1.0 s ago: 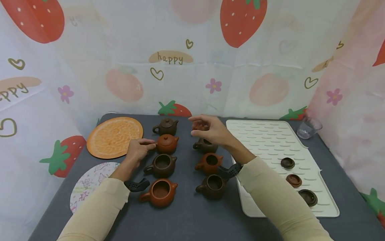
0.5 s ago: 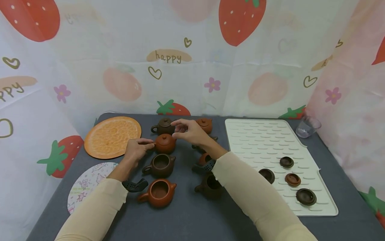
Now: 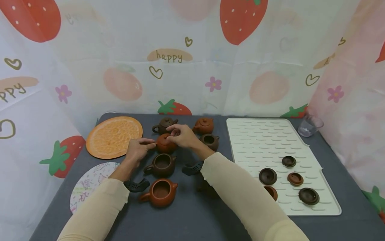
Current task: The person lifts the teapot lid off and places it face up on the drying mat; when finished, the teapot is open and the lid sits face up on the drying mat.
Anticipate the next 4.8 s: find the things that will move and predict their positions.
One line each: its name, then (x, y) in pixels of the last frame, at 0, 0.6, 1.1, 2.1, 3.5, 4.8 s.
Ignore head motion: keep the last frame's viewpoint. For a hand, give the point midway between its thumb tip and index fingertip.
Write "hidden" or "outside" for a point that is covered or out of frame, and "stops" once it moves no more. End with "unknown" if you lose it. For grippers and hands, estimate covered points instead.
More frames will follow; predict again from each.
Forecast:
red-brown clay teapot lid: (165, 139) (164, 139) (164, 138) (167, 131) (178, 128) (227, 130)
right hand: (167, 133) (163, 135) (163, 135) (169, 131) (175, 128) (220, 130)

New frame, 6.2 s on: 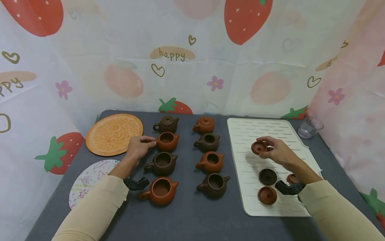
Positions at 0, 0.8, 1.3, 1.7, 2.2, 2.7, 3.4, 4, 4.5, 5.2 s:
red-brown clay teapot lid: (259, 148) (261, 156) stops
left hand: (156, 139) (156, 140) (157, 140) (152, 128) (160, 119) (175, 115) (194, 118) (196, 123) stops
right hand: (250, 145) (252, 152) (252, 152) (255, 146) (256, 133) (246, 121) (223, 114) (206, 117) (202, 118) (201, 120)

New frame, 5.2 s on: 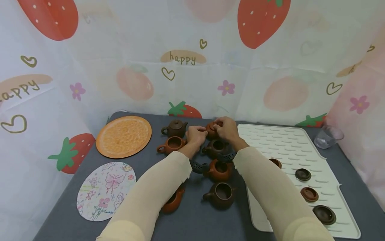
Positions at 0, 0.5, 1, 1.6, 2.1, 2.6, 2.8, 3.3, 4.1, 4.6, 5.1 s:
small red-brown clay teapot lid: (214, 125) (215, 124) (217, 123) (222, 121) (232, 119) (244, 121) (250, 121) (272, 124) (291, 134) (297, 143) (297, 151)
right hand: (210, 124) (213, 122) (216, 117) (216, 119) (222, 119) (235, 121) (241, 121) (260, 124) (278, 132) (284, 141) (283, 148)

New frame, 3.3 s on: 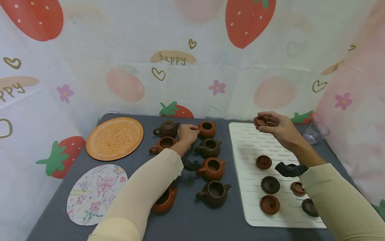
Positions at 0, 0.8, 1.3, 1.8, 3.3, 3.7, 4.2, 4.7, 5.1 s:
small red-brown clay teapot lid: (260, 122) (279, 131) (285, 140) (285, 147) (284, 151) stops
left hand: (197, 129) (197, 129) (197, 129) (196, 129) (192, 122) (175, 116) (157, 119) (157, 125) (158, 127)
right hand: (250, 122) (267, 130) (274, 138) (273, 145) (275, 134) (275, 131) (270, 124) (256, 117) (233, 111)

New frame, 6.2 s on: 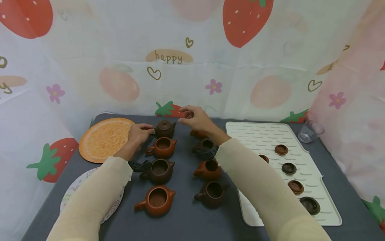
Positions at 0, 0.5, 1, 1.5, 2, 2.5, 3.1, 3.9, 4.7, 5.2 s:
dark brown clay teapot lid: (164, 125) (164, 125) (163, 126) (161, 126) (162, 124) (164, 122) (169, 120) (177, 122) (200, 118) (222, 117)
right hand: (178, 116) (166, 120) (163, 121) (162, 122) (163, 121) (167, 122) (169, 114) (171, 122) (193, 119) (215, 117)

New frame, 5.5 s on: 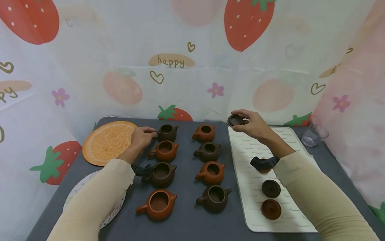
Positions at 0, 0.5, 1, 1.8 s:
dark brown clay teapot lid: (235, 120) (249, 129) (257, 140) (258, 147)
right hand: (227, 121) (239, 129) (247, 139) (248, 145)

